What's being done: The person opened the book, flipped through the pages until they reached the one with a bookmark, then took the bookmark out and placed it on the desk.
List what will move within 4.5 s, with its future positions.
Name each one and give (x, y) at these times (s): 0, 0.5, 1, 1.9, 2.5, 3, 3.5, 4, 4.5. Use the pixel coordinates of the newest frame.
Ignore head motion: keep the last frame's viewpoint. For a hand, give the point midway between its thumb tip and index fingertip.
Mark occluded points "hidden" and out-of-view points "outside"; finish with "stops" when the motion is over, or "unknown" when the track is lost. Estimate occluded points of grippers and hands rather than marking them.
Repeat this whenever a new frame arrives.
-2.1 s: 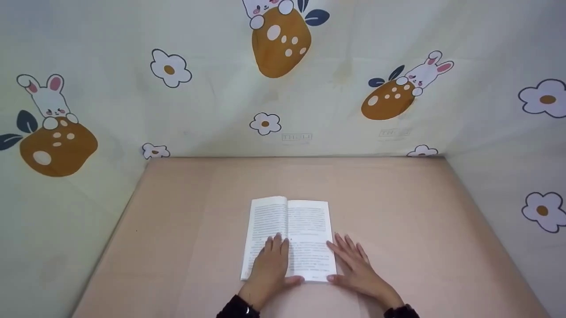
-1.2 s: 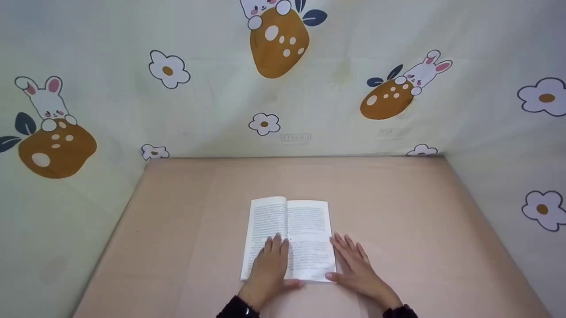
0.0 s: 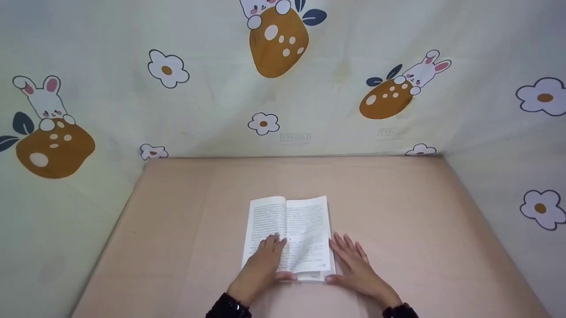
left hand: (287, 261) (288, 259) (280, 256) (256, 256) (251, 263) (265, 248) (281, 262) (287, 256) (293, 263)

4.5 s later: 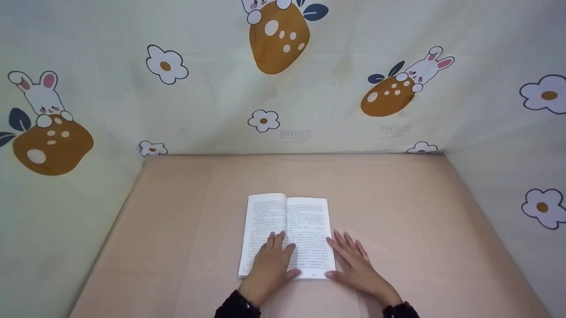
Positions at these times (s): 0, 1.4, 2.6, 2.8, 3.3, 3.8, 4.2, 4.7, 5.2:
left hand: (293, 261) (299, 268) (293, 261) (290, 256) (284, 243) (273, 248) (271, 251) (265, 257) (259, 258)

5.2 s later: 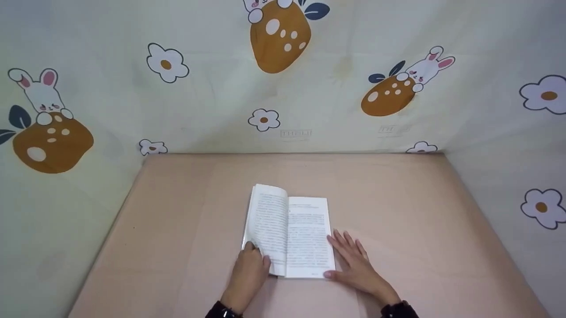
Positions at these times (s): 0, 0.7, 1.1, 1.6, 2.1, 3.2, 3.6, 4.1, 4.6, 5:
left hand: (259, 257) (253, 268) (249, 270) (248, 251) (275, 248) (289, 250) (297, 261) (300, 266) stops

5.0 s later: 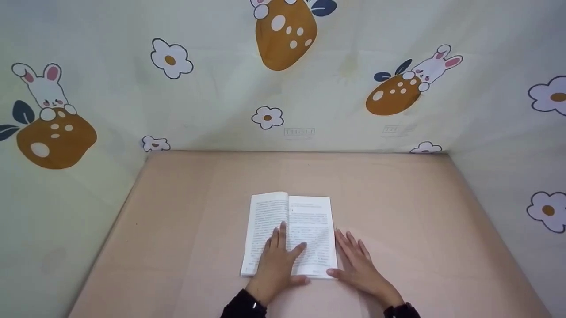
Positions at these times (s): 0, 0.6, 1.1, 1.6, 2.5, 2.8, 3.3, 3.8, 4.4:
left hand: (303, 265) (301, 264) (295, 254) (285, 246) (268, 250) (262, 252) (256, 270) (252, 250) (277, 249)

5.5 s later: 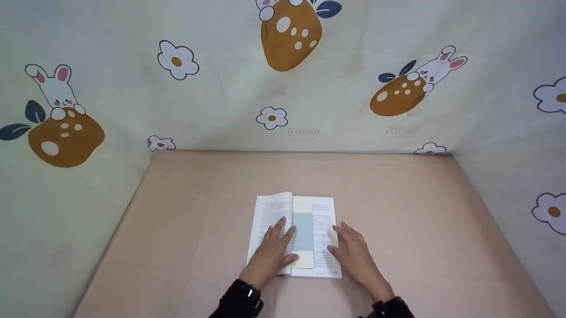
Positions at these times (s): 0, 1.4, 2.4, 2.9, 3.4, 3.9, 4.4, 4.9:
blue and cream bookmark: (303, 232) (311, 236) (357, 240) (362, 242) stops
right hand: (326, 240) (315, 246) (362, 251) (369, 253) (373, 250) stops

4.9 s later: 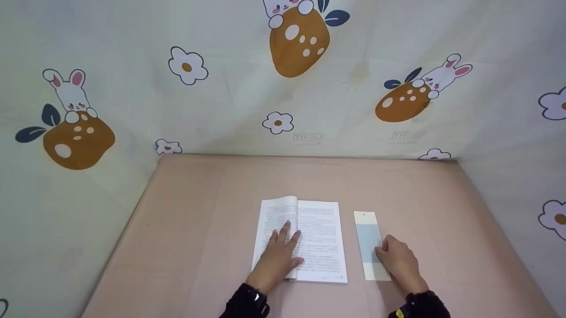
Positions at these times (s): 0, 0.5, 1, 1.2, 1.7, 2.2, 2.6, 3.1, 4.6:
paperback book: (298, 240) (298, 240) (298, 240) (298, 239) (299, 239) (300, 238) (304, 238) (315, 239) (316, 240)
left hand: (297, 249) (297, 248) (297, 247) (297, 247) (290, 240) (276, 238) (269, 232) (306, 237) (338, 273)
right hand: (377, 254) (375, 252) (338, 244) (322, 247) (314, 248) (315, 247) (316, 246) (322, 236) (337, 248)

